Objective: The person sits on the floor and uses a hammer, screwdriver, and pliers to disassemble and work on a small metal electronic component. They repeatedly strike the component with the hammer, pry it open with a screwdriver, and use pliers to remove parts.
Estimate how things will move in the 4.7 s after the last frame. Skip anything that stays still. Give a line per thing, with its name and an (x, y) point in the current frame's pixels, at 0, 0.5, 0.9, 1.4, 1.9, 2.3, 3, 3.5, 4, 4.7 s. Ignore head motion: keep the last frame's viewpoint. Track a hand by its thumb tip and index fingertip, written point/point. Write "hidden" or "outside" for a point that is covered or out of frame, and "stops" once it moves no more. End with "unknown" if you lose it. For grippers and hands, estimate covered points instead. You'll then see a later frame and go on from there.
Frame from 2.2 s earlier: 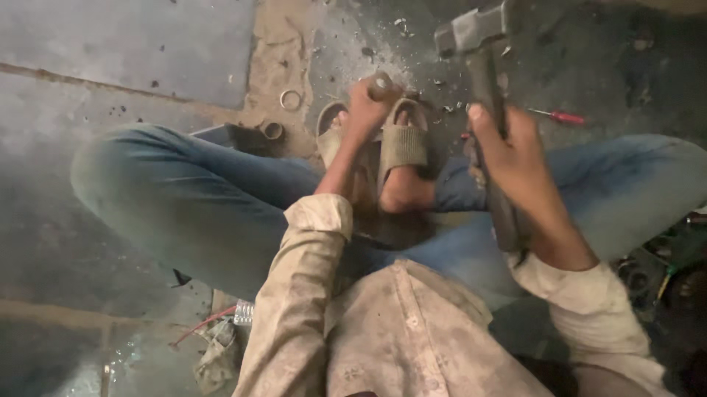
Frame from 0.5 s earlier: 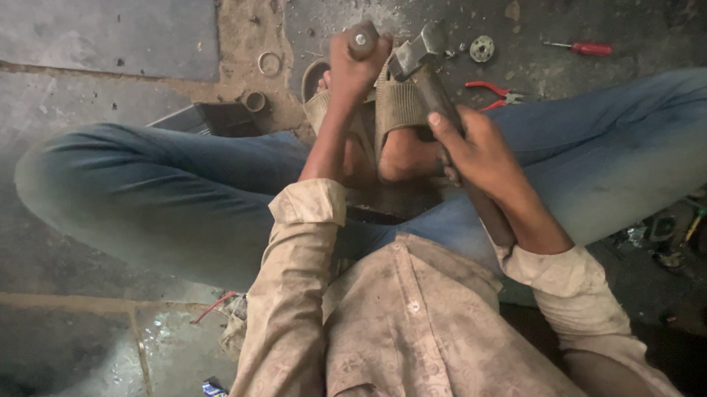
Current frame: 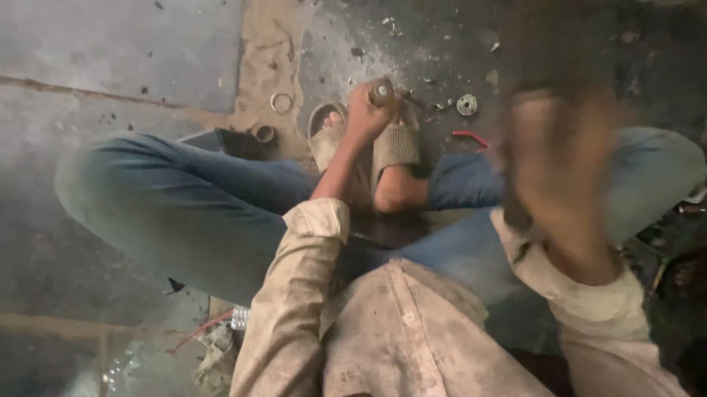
hammer with dark handle: (547, 94) (450, 152) (449, 166) (438, 172) (491, 101) (437, 115) (443, 152) (459, 106) (453, 137) (446, 159)
large brown-handled screwdriver: (381, 94) (373, 87) (369, 86) (364, 88) (377, 90) (387, 99) (360, 79) (372, 86) (351, 79) (361, 79)
left hand: (401, 91)/(388, 101) (392, 86)/(385, 95) (391, 79)/(380, 95) (384, 83)/(373, 96) (394, 88)/(383, 96) (402, 98)/(401, 89) (381, 74)/(371, 86) (392, 81)/(381, 84) (377, 69)/(368, 81) (388, 74)/(369, 80)
right hand: (494, 110)/(494, 124) (447, 154)/(450, 170) (445, 160)/(445, 178) (436, 167)/(435, 187) (474, 132)/(474, 154) (426, 125)/(440, 131) (436, 154)/(440, 171) (459, 120)/(461, 134) (438, 131)/(448, 143) (440, 155)/(442, 172)

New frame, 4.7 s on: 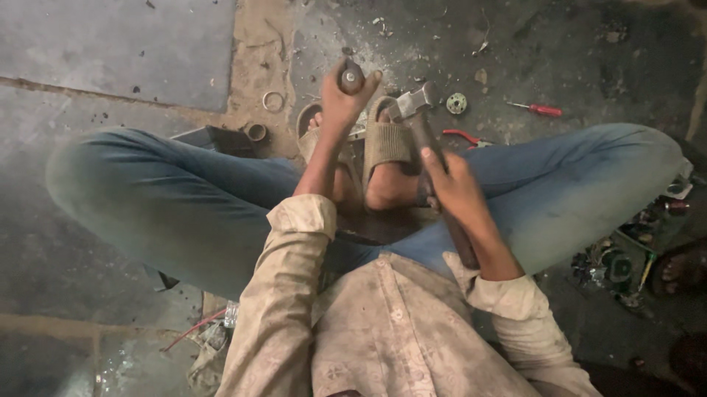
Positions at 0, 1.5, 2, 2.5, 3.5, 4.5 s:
hammer with dark handle: (433, 157) (422, 131) (429, 99) (437, 71) (602, 125) (451, 137)
large brown-handled screwdriver: (350, 78) (359, 91) (367, 93) (358, 88) (357, 88) (395, 137)
left hand: (376, 74)/(359, 79) (376, 92)/(364, 93) (383, 96)/(375, 95) (379, 86)/(375, 79) (377, 91)/(366, 90) (424, 154)/(420, 145)
right hand: (427, 152)/(430, 170) (418, 141)/(425, 148) (430, 114)/(444, 118) (449, 110)/(454, 113) (438, 117)/(449, 126) (460, 129)/(444, 148)

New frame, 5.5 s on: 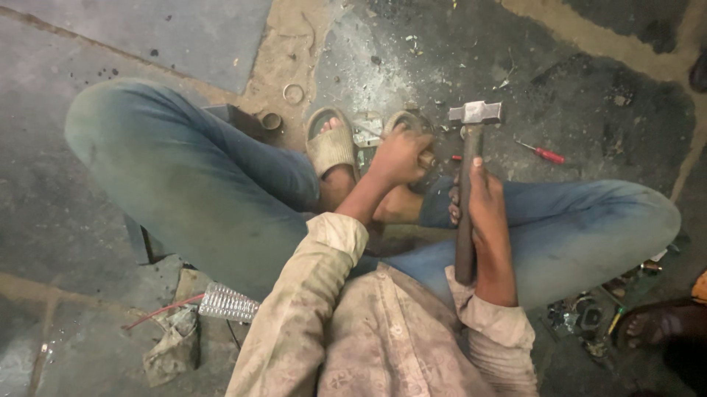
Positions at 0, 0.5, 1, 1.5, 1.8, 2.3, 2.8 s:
hammer with dark handle: (470, 171) (458, 170) (442, 154) stops
large brown-handled screwdriver: (402, 148) (427, 130) (311, 51) (323, 65) (354, 39) outside (332, 42)
small metal electronic component: (368, 129) (368, 129) (368, 129) (377, 99) (380, 109) (379, 85) (370, 120)
left hand: (425, 160)/(426, 144) (444, 131)/(435, 109) (354, 41)/(329, 51) (359, 61)/(337, 71) (398, 28)/outside outside (344, 43)/(353, 10)
right hand: (480, 159)/(459, 179) (455, 158)/(447, 170) (367, 131)/(371, 92) (381, 113)/(374, 82) (382, 110)/(381, 99) (383, 102)/(378, 77) (373, 113)/(370, 94)

